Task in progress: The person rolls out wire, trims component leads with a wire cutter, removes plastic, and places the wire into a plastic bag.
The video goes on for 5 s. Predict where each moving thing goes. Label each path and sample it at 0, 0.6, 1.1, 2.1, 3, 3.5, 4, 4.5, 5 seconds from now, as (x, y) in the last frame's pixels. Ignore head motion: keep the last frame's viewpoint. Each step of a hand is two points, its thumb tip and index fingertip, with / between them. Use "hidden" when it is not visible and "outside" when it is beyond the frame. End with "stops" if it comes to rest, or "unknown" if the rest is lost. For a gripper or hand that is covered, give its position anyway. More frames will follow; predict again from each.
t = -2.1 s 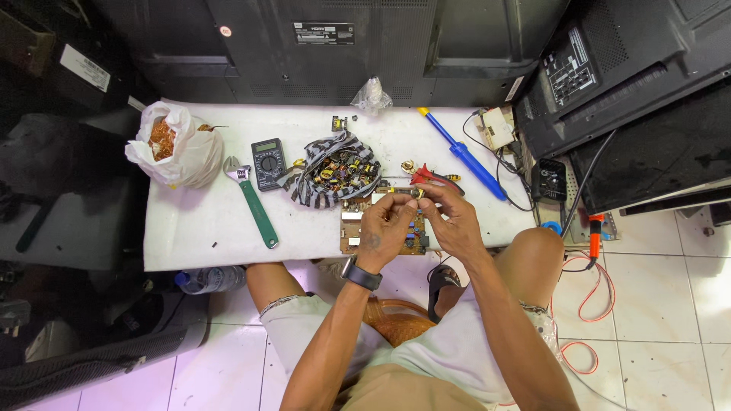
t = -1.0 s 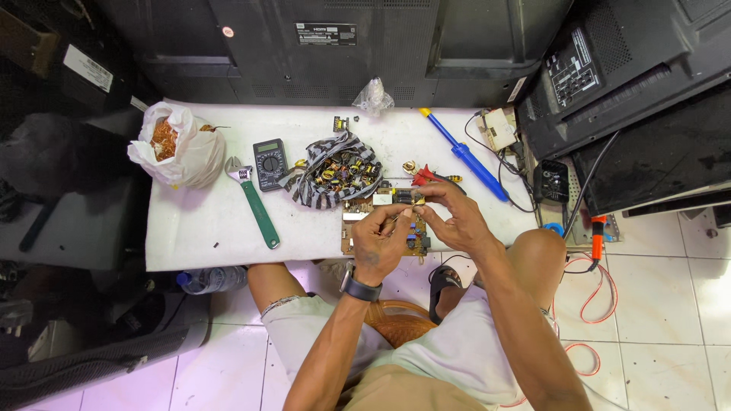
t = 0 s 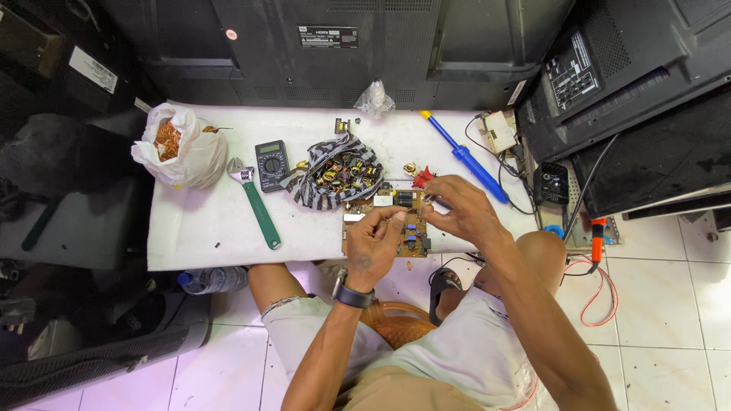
small black coil bobbin: (428, 202) (430, 203) (417, 207) hidden hidden (445, 198) stops
thin copper wire: (409, 211) (402, 217) (379, 206) (360, 207) (374, 222) (354, 232) (344, 230) (358, 237) (372, 239)
left hand: (400, 215)/(404, 211) (395, 220)/(398, 217) (376, 207)/(378, 204) (359, 206)/(361, 204) (371, 225)/(374, 216) (355, 234)/(352, 232) (344, 233)/(351, 228) (342, 230)/(352, 229) (378, 242)/(376, 232)
right hand: (424, 200)/(423, 192) (424, 199)/(420, 186) (417, 214)/(416, 194) (427, 189)/(427, 164) (423, 179)/(424, 177) (530, 132)/(516, 139) (468, 151)/(476, 137) (366, 238)/(372, 227) (373, 237)/(363, 209)

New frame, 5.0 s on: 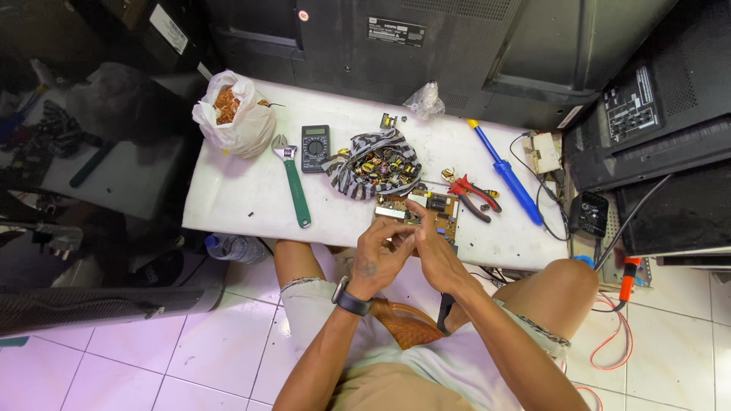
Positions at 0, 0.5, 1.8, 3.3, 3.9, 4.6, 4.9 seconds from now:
thin copper wire: (411, 232) (410, 228) (395, 206) (399, 222) (409, 219) (383, 218) (380, 212)
left hand: (415, 236)/(415, 227) (408, 232)/(410, 239) (388, 213)/(404, 209) (385, 213)/(407, 232) (405, 228)/(407, 216) (375, 223)/(378, 215) (370, 218)/(379, 211)
right hand: (417, 229)/(406, 202) (430, 213)/(425, 208) (398, 261)/(386, 268) (428, 219)/(423, 231) (398, 242)/(395, 251) (392, 214)/(387, 211) (389, 200)/(381, 196)

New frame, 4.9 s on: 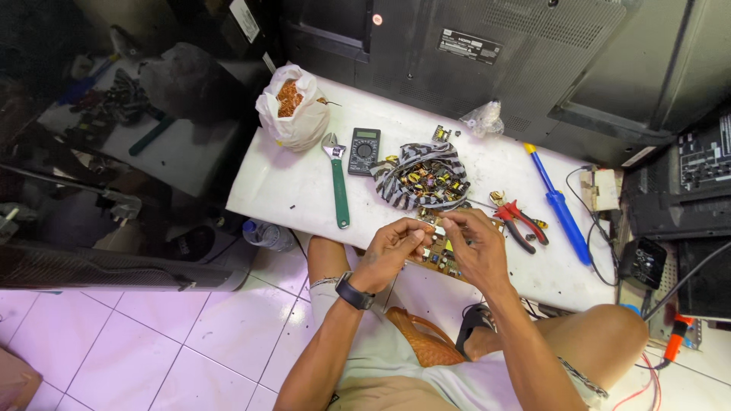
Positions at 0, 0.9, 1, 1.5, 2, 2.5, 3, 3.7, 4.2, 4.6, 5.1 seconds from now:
red-handled wire cutters: (515, 218) (515, 218) (515, 218) (515, 218) (515, 218) (515, 218) (515, 218) (515, 218) (519, 216) (523, 215) (523, 246)
thin copper wire: (434, 229) (410, 232) (409, 236) (402, 222) (400, 229) (288, 89) hidden hidden hidden hidden hidden
small yellow and black transformer: hidden hidden hidden hidden hidden hidden hidden hidden hidden (405, 181) (426, 176)
left hand: (422, 233)/(431, 228) (415, 241)/(412, 219) (412, 241)/(410, 224) (398, 221)/(400, 216) (390, 216)/(390, 214) (279, 82)/(278, 79) (367, 128)/(367, 126) (413, 202)/(406, 167) (404, 190)/(403, 177) (410, 186)/(410, 175) (423, 183)/(418, 173)
right hand: (446, 219)/(439, 213) (419, 234)/(413, 230) (420, 237)/(414, 234) (412, 235)/(401, 210) (410, 229)/(397, 238) (477, 239)/(466, 235) (519, 214)/(516, 207) (501, 229)/(500, 217) (512, 231)/(515, 218) (519, 229)/(520, 220) (533, 221)/(526, 218)

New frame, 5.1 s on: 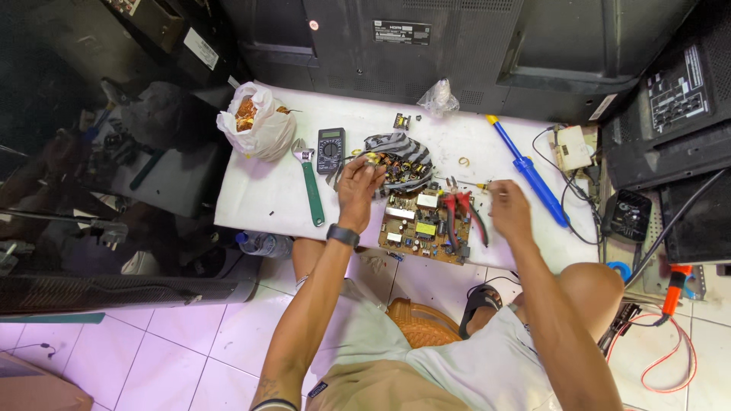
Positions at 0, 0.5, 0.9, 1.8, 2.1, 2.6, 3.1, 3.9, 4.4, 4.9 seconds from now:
small yellow and black transformer: (373, 162) (407, 171) (431, 184) (457, 196) (475, 186) (469, 190) (464, 196) stops
left hand: (371, 169)/(366, 161) (401, 182)/(399, 168) (424, 193)/(425, 173) (448, 196)/(452, 192) (416, 172)/(422, 176) (460, 203)/(456, 186) (457, 200)/(456, 188) (458, 204)/(460, 195) (456, 201)/(457, 191) (462, 206)/(457, 190)
right hand: (488, 189)/(484, 188) (447, 216)/(463, 196) (455, 197)/(456, 178) (461, 198)/(463, 195) (478, 190)/(481, 189) (473, 193)/(478, 193) (467, 197)/(471, 198) stops

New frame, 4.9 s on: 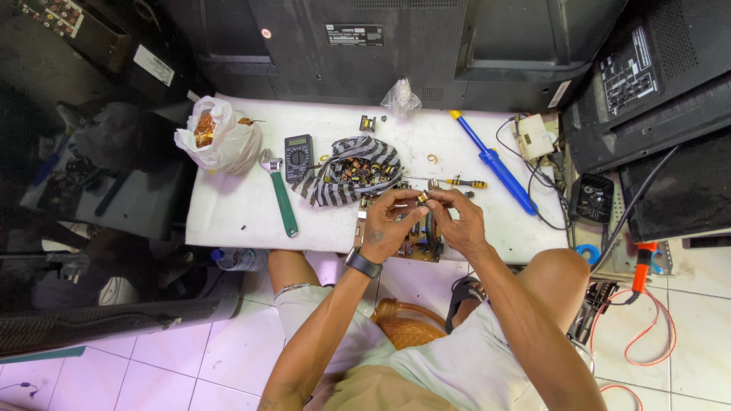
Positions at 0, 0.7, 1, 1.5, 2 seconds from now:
red-handled wire cutters: (433, 219) (433, 219) (435, 208) (442, 204) (425, 205)
small yellow and black transformer: (421, 198) (420, 201) (404, 197) (390, 190) (388, 180)
left hand: (423, 206)/(418, 191) (429, 220)/(414, 187) (399, 198)/(400, 189) (388, 194)/(385, 184) (388, 189)/(383, 179)
right hand: (430, 199)/(431, 193) (427, 201)/(425, 193) (419, 213)/(437, 197) (443, 228)/(448, 216) (426, 220)/(424, 214)

